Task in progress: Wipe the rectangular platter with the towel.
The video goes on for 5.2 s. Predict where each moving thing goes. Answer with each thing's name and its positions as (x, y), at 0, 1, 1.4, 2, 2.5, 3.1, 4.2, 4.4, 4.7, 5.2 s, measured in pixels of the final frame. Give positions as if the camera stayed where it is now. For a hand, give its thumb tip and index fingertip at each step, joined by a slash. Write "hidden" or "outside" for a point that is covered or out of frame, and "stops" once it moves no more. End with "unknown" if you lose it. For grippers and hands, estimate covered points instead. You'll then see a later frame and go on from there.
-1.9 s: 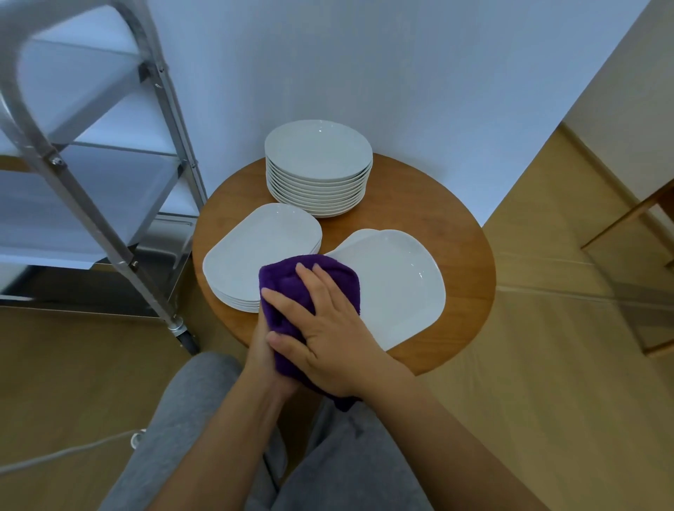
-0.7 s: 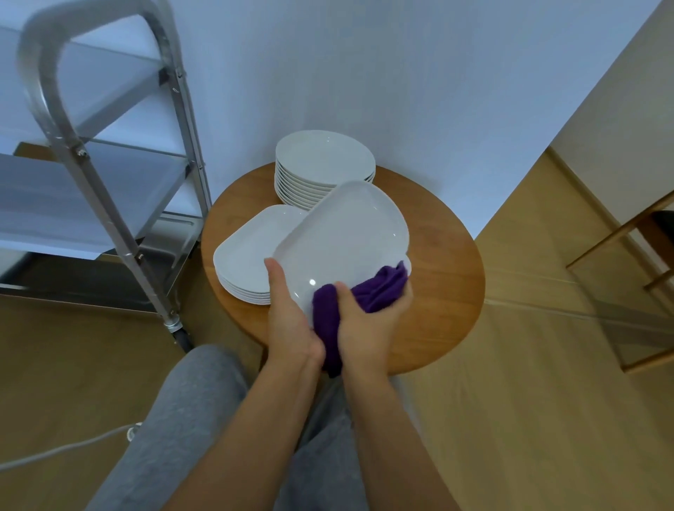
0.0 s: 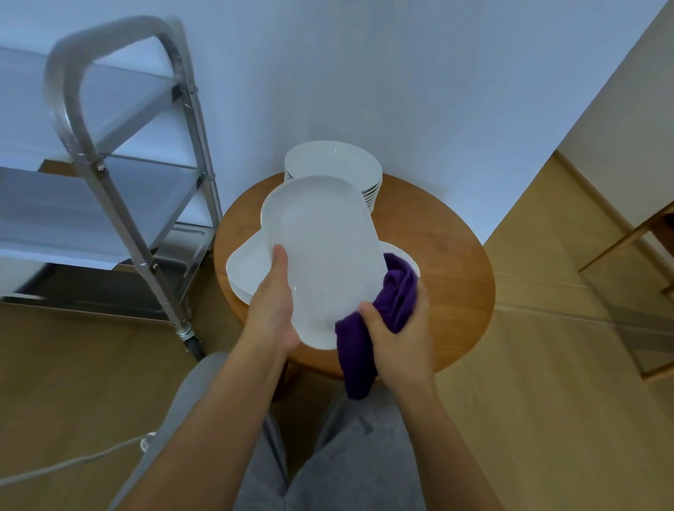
purple towel: (377, 316) (330, 345) (356, 307) (400, 318) (414, 322) (381, 350) (406, 343) (384, 341) (396, 283) (372, 325)
white rectangular platter: (321, 261) (348, 281) (335, 312) (347, 278) (330, 266) (333, 372) (337, 281) (339, 265) (361, 281) (312, 252)
left hand: (285, 243)/(300, 246) (306, 243)/(319, 264) (301, 228)/(301, 258) (279, 236)/(314, 272) (312, 265)/(309, 250) (341, 350)/(360, 308) (289, 219)/(316, 224) (282, 204)/(293, 219) (317, 256)/(358, 267) (257, 220)/(268, 228)
right hand: (363, 299)/(401, 267) (339, 375)/(316, 342) (355, 326)/(354, 292) (371, 328)/(370, 283) (431, 253)/(405, 277) (320, 306)/(302, 255) (382, 261)/(393, 235) (409, 261)/(430, 240) (388, 274)/(409, 254) (376, 287)/(376, 267)

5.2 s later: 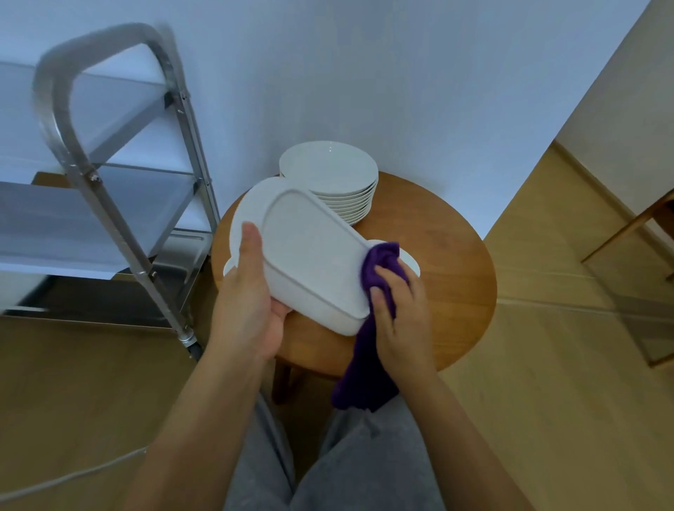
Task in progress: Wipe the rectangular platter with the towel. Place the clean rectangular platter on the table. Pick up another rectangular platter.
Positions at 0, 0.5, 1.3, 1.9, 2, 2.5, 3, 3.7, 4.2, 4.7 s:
purple towel: (372, 327) (398, 301) (390, 304) (389, 304) (391, 304) (424, 309) (439, 250) (356, 272) (415, 262) (352, 283)
white rectangular platter: (307, 255) (308, 223) (280, 255) (276, 249) stops
white rectangular platter: (408, 261) (408, 261) (408, 261) (408, 261) (408, 261) (371, 262) (375, 272) (392, 305) (351, 294) (370, 284)
left hand: (249, 225)/(261, 232) (327, 261)/(323, 226) (275, 306)/(287, 298) (337, 292)/(328, 302) (342, 291)/(325, 307) (334, 286)/(332, 294) (336, 268)/(346, 268) (316, 266)/(336, 271) (281, 262)/(295, 274) (288, 259)/(310, 269)
right hand: (374, 288)/(373, 267) (434, 249)/(430, 242) (420, 257)/(420, 251) (420, 256)/(417, 250) (424, 256)/(419, 251) (466, 270)/(465, 263) (459, 233)/(463, 216) (329, 268)/(340, 239) (399, 242)/(419, 221) (319, 313)/(327, 272)

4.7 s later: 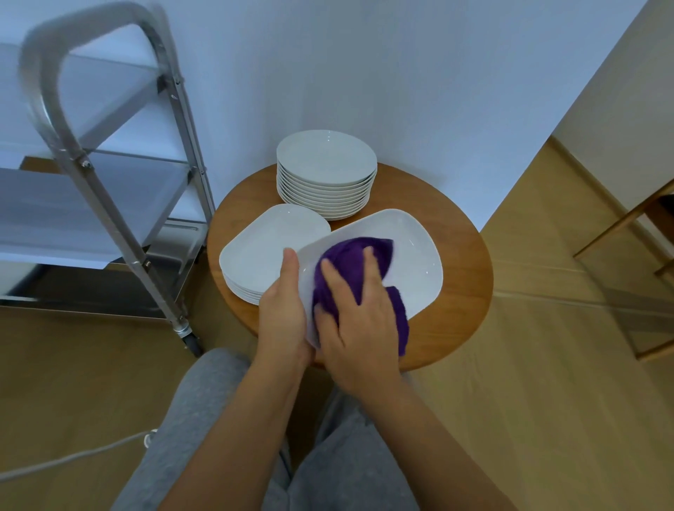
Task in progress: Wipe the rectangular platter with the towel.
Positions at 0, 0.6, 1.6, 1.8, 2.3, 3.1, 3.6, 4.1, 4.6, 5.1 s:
purple towel: (353, 274) (386, 287) (427, 315) (430, 323) (462, 239) (406, 300) (382, 288) (402, 269) (350, 257) (370, 303)
white rectangular platter: (374, 274) (345, 283) (359, 243) (357, 249) (347, 259) (339, 299) (341, 238) (362, 240) (361, 248) (358, 251)
left hand: (287, 248)/(310, 259) (275, 217)/(283, 233) (280, 196)/(287, 207) (289, 215)/(299, 215) (292, 206)/(314, 215) (270, 225)/(298, 222) (269, 215)/(283, 209) (303, 229)/(310, 231) (326, 283)/(323, 265) (353, 297)/(360, 312)
right hand: (319, 303)/(327, 262) (375, 312)/(375, 285) (381, 308)/(406, 257) (412, 282)/(402, 243) (423, 240)/(467, 196) (361, 279)/(367, 225) (397, 248)/(403, 250) (392, 227)/(432, 195) (322, 250)/(339, 203) (368, 245)/(372, 246)

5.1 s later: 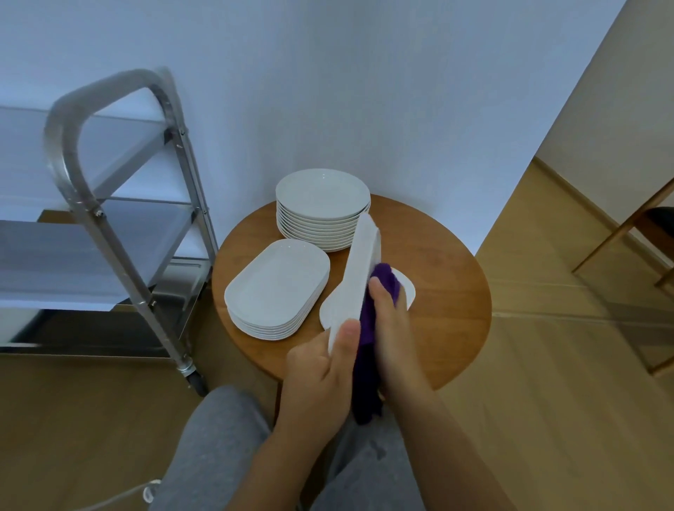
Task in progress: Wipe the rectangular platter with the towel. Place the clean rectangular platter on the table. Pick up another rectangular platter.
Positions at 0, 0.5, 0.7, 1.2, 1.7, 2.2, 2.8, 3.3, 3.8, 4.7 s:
purple towel: (371, 332) (380, 362) (381, 369) (378, 353) (372, 348) (397, 344) (420, 347) (374, 273) (371, 285) (403, 313)
white rectangular platter: (356, 282) (365, 301) (351, 310) (276, 282) (278, 281) (271, 278) stops
white rectangular platter: (398, 290) (398, 290) (398, 290) (398, 290) (398, 290) (398, 290) (377, 281) (381, 290) (381, 285) (368, 263)
left hand: (353, 327)/(361, 341) (326, 308)/(294, 276) (294, 338)/(305, 348) (231, 298)/(240, 308) (237, 294)/(228, 315) (336, 318)/(325, 336) (333, 321)/(340, 330) (326, 297)/(329, 292) (305, 283)/(317, 287) (286, 280)/(306, 282)
right hand: (365, 276)/(370, 277) (377, 313)/(385, 301) (374, 320)/(371, 301) (374, 316)/(388, 316) (369, 312)/(381, 311) (396, 315)/(404, 310) (421, 320)/(429, 313) (354, 285)/(359, 259) (325, 279)/(319, 256) (404, 270)/(433, 273)

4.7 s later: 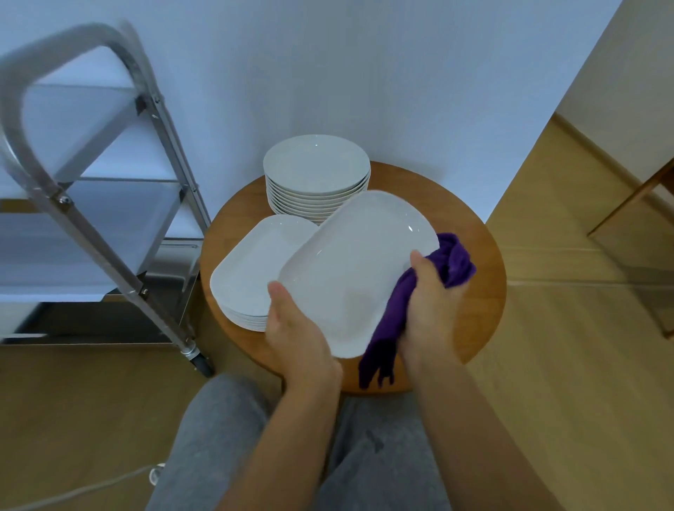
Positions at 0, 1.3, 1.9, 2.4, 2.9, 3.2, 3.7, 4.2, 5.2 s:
purple towel: (409, 300) (323, 273) (416, 320) (433, 305) (266, 289) (338, 275) (379, 285) (370, 290) (422, 281)
white rectangular platter: (356, 272) (351, 271) (352, 257) (340, 294) (334, 278) (287, 294) (278, 234) (266, 263) (269, 262)
left hand: (271, 272)/(294, 273) (287, 261)/(311, 261) (242, 249)/(242, 245) (248, 254)/(274, 246) (245, 331)/(253, 294) (204, 273)/(236, 258) (269, 241)/(275, 227) (291, 296)/(297, 281) (329, 308)/(327, 325)
right hand: (409, 252)/(442, 253) (290, 321)/(297, 251) (398, 293)/(418, 252) (441, 258)/(442, 251) (245, 326)/(245, 278) (326, 298)/(336, 258) (372, 276)/(381, 244) (370, 277)/(375, 250) (434, 258)/(444, 244)

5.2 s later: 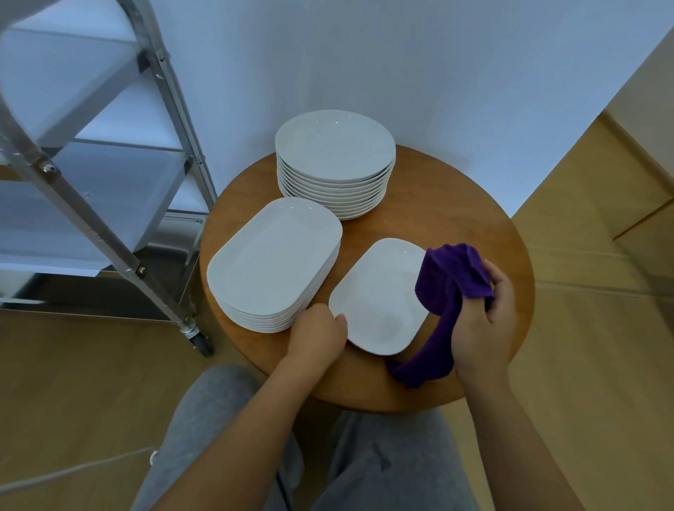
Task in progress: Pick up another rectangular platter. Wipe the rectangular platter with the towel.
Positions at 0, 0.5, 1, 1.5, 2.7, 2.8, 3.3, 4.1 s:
purple towel: (448, 295) (415, 315) (355, 311) (446, 328) (377, 376) (391, 352) (364, 324) (381, 407)
white rectangular platter: (381, 296) (381, 303) (413, 316) (368, 355) (328, 288) (324, 289) (369, 355) (337, 311)
left hand: (338, 311)/(333, 328) (341, 294)/(346, 296) (335, 307)/(350, 290) (282, 294)/(295, 308) (259, 260)/(270, 263) (263, 266)/(274, 268) (309, 288)/(329, 276) (260, 225)/(292, 236)
right hand: (466, 272)/(478, 255) (412, 305)/(435, 266) (331, 304)/(326, 256) (417, 243)/(421, 241) (394, 324)/(455, 278) (395, 324)/(463, 277) (313, 331)/(324, 262) (349, 371)/(370, 328)

